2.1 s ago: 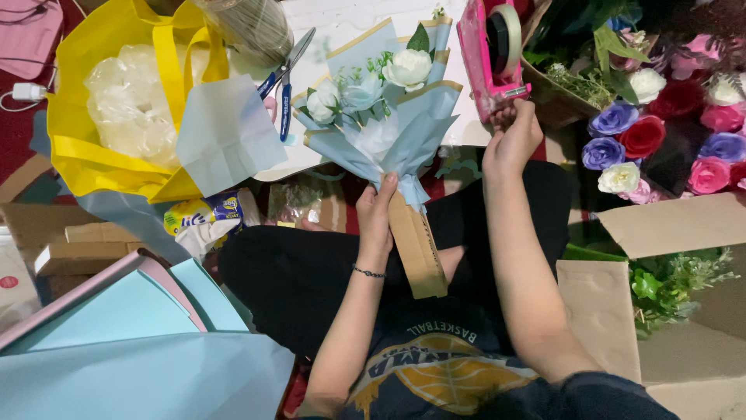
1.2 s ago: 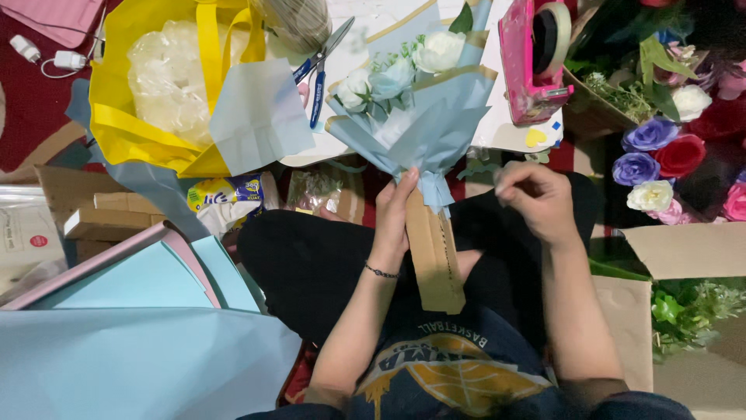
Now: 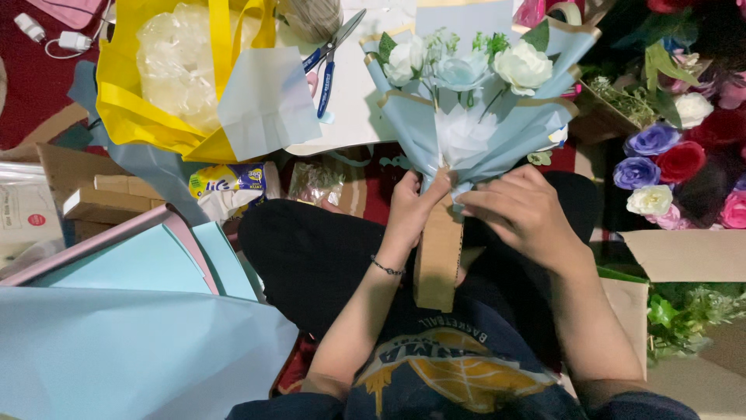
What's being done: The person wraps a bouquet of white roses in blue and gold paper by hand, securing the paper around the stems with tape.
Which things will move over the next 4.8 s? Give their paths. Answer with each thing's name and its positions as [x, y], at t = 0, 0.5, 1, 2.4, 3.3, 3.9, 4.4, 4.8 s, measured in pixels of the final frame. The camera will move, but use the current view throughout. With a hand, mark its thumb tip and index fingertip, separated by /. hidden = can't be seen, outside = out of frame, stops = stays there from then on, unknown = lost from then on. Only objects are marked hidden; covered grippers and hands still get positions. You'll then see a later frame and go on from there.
white rose bouquet in blue and gold paper: [459, 128] [465, 131] [473, 136] [476, 134] [483, 126] [468, 122] [458, 119] [460, 117]
left hand: [446, 177]/[436, 170] [458, 177]/[440, 170] [463, 177]/[439, 172] [458, 178]/[428, 166] [448, 181]/[433, 170] [445, 170]/[428, 160] [438, 167]/[425, 160] [444, 171]/[429, 171]
right hand: [469, 208]/[460, 195] [483, 192]/[481, 193] [473, 188]/[469, 195] [469, 177]/[459, 184] [473, 164]/[477, 169] [471, 158]/[469, 169] [456, 191]/[449, 176] [453, 185]/[451, 170]

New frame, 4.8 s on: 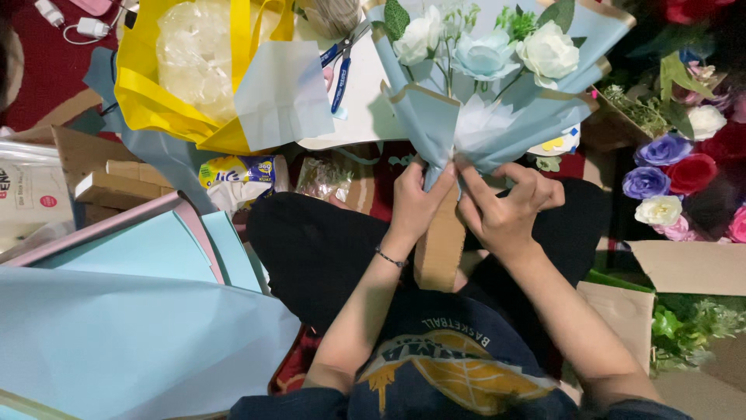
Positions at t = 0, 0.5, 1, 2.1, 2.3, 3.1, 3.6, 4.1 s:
white rose bouquet in blue and gold paper: [474, 117] [489, 120] [490, 140] [433, 118] [456, 115] stops
left hand: [456, 170]/[440, 170] [463, 191]/[444, 167] [464, 195]/[449, 166] [438, 177]/[428, 160] [448, 181]/[429, 166] [451, 192]/[429, 163] [458, 191]/[420, 159] [456, 187]/[420, 158]
right hand: [466, 183]/[464, 168] [465, 193]/[461, 168] [483, 164]/[508, 163] [540, 172]/[548, 170] [515, 175]/[509, 181] [458, 166]/[462, 167] [467, 169]/[477, 171] [464, 170]/[469, 170]

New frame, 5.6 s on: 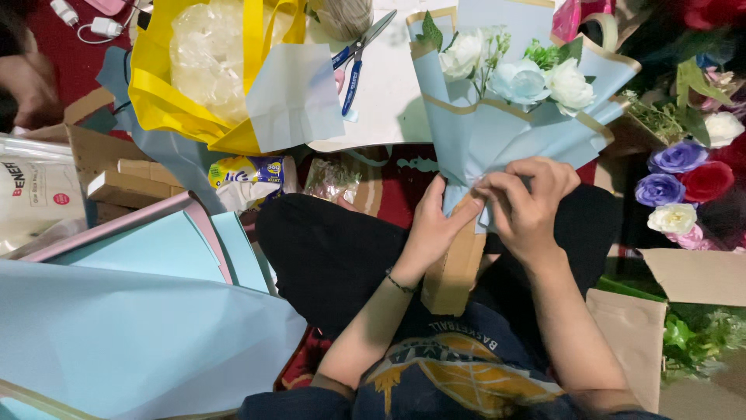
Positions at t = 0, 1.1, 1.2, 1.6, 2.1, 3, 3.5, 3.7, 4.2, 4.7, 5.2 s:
white rose bouquet in blue and gold paper: [499, 133] [528, 136] [530, 136] [529, 135] [529, 139] [529, 139] [530, 140] [516, 130] [487, 119] [513, 141] [518, 167]
left hand: [482, 202]/[461, 169] [503, 203]/[475, 169] [505, 198]/[475, 164] [503, 189]/[467, 162] [497, 187]/[471, 165] [493, 192]/[464, 164] [490, 189]/[481, 176] [487, 187]/[472, 160] [479, 191]/[439, 159] [484, 212]/[467, 175] [504, 230]/[486, 199]
right hand: [480, 179]/[487, 182] [529, 175]/[523, 186] [531, 175]/[520, 185] [520, 164]/[516, 173] [508, 181]/[504, 187] [514, 176]/[515, 182] [520, 188]/[521, 195] [561, 209]/[566, 206] [521, 188]/[527, 184] [513, 189]/[521, 178] [506, 185]/[515, 180]

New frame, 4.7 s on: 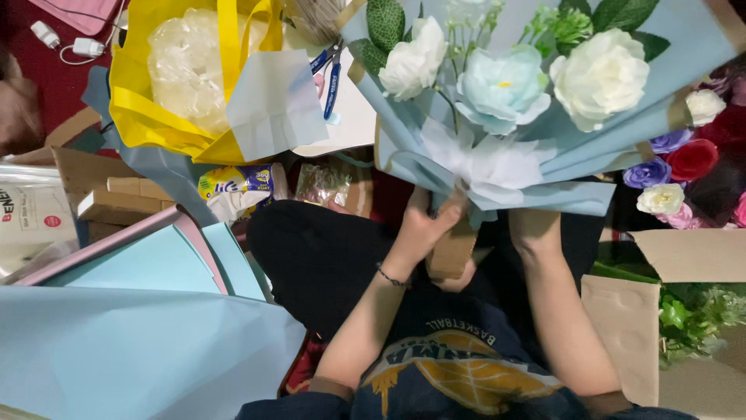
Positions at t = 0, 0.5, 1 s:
white rose bouquet in blue and gold paper: [490, 134] [497, 160] [454, 128]
left hand: [465, 207]/[447, 171] [489, 223]/[470, 194] [466, 187]/[455, 169]

